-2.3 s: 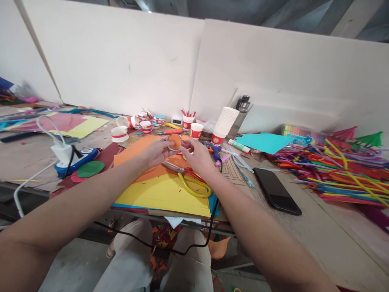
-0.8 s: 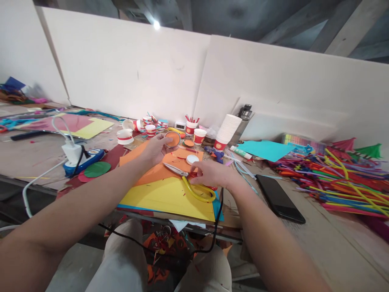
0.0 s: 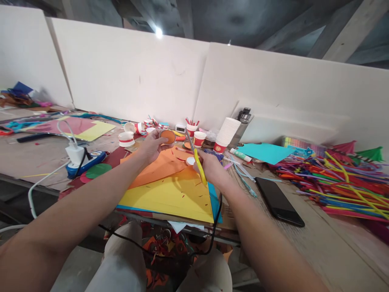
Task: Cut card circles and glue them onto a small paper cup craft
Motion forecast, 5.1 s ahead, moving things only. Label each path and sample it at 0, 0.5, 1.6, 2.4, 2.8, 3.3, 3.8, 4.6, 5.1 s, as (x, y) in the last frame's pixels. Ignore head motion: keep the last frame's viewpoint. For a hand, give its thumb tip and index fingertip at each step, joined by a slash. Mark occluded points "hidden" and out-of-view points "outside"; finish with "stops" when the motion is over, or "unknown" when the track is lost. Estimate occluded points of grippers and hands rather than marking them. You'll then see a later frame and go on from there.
yellow and red handled scissors: (197, 158) (198, 152) (190, 163) stops
left hand: (171, 139)/(164, 134) (173, 142)/(171, 134) (174, 142)/(176, 130) stops
right hand: (193, 164)/(188, 158) (194, 157)/(191, 146) (182, 166)/(188, 171) (186, 165)/(188, 171) (186, 165)/(189, 172) (186, 168)/(190, 173) (186, 167)/(190, 173) (183, 161)/(187, 169) (185, 160)/(187, 169)

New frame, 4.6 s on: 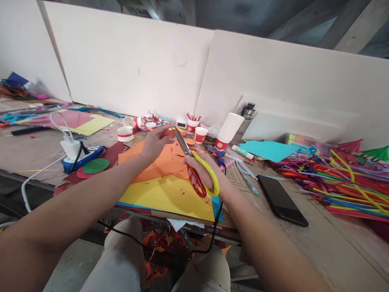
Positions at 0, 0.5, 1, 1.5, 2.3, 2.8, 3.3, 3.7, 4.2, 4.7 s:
yellow and red handled scissors: (193, 160) (193, 160) (193, 160) (194, 160) (194, 161) (193, 160) (199, 154) (197, 154) stops
orange card circle on red cup rim: (170, 132) (170, 132) (169, 133) (168, 132) (169, 132) (167, 134) (169, 137) (168, 136) (170, 140) (171, 141)
left hand: (174, 136)/(177, 126) (175, 136)/(178, 126) (175, 136)/(178, 126) (175, 137)/(178, 126) (176, 134)/(178, 128) (173, 133)/(170, 130) (173, 135)/(173, 133) (173, 135)/(171, 134) (175, 139)/(173, 136) (177, 141)/(176, 141)
right hand: (183, 157)/(188, 165) (186, 156)/(187, 166) (185, 156)/(185, 164) (186, 156)/(186, 164) (187, 156)/(189, 166) (185, 152)/(184, 164) (200, 158)/(195, 147) stops

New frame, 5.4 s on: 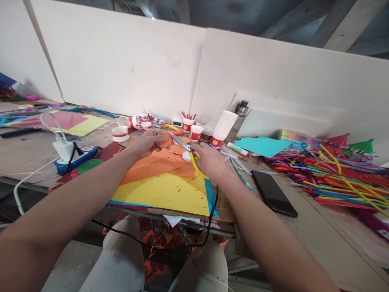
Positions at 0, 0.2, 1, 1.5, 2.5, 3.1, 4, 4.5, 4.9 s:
yellow and red handled scissors: (191, 153) (192, 153) (192, 153) (193, 154) (192, 154) (192, 154) (197, 149) (203, 144) (195, 145)
orange card circle on red cup rim: (165, 140) (165, 141) (164, 141) (165, 142) (164, 143) (164, 142) (173, 141) (186, 146) (185, 149)
left hand: (169, 140)/(166, 141) (170, 141)/(167, 142) (169, 141)/(166, 141) (169, 143)/(168, 142) (168, 144)/(168, 143) (168, 143)/(164, 142) (176, 140)/(170, 138) (187, 149)/(183, 142) (188, 157)/(184, 151)
right hand: (194, 154)/(191, 147) (195, 154)/(191, 147) (195, 155)/(192, 147) (197, 154)/(193, 146) (197, 156)/(193, 150) (197, 156)/(191, 149) (185, 149)/(190, 151) (187, 149)/(195, 139) (189, 153)/(192, 139)

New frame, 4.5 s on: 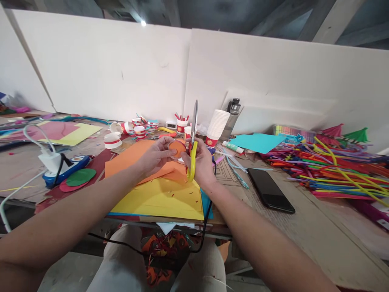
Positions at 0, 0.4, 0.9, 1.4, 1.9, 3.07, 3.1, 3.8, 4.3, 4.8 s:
yellow and red handled scissors: (194, 146) (187, 147) (197, 142) (185, 155) (181, 160) (180, 165) (180, 165) (180, 165) (179, 165) (182, 163)
orange card circle on red cup rim: (177, 149) (177, 152) (170, 146) (159, 137) (156, 134) (155, 137) (155, 137) (157, 137) (157, 138) (156, 135)
left hand: (178, 152)/(173, 145) (180, 159)/(175, 154) (175, 148)/(167, 147) (162, 141)/(156, 135) (160, 136)/(161, 127) (155, 139)/(163, 129) (155, 139)/(163, 130) (156, 140)/(163, 131) (156, 140)/(162, 132) (158, 136)/(163, 130)
right hand: (177, 152)/(185, 141) (181, 156)/(183, 141) (183, 145)/(187, 138) (173, 156)/(178, 160) (170, 163)/(176, 168) (170, 167)/(176, 171) (170, 167)/(176, 171) (173, 168)/(176, 172) (175, 166)/(177, 174) (171, 165)/(178, 171)

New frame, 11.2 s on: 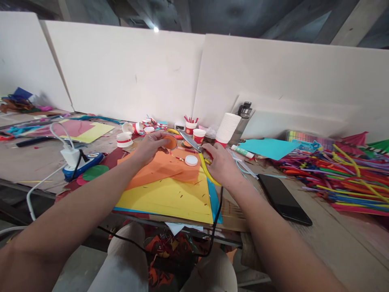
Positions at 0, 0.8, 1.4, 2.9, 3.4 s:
yellow and red handled scissors: (201, 156) (198, 167) (198, 169) (200, 161) (201, 162)
left hand: (172, 140)/(173, 139) (171, 137)/(173, 131) (174, 139)/(177, 134) (173, 140)/(172, 138) (175, 147)/(175, 146)
right hand: (201, 159)/(200, 148) (188, 166)/(194, 175) (187, 169)/(189, 175) (195, 162)/(193, 156) (203, 164)/(198, 154)

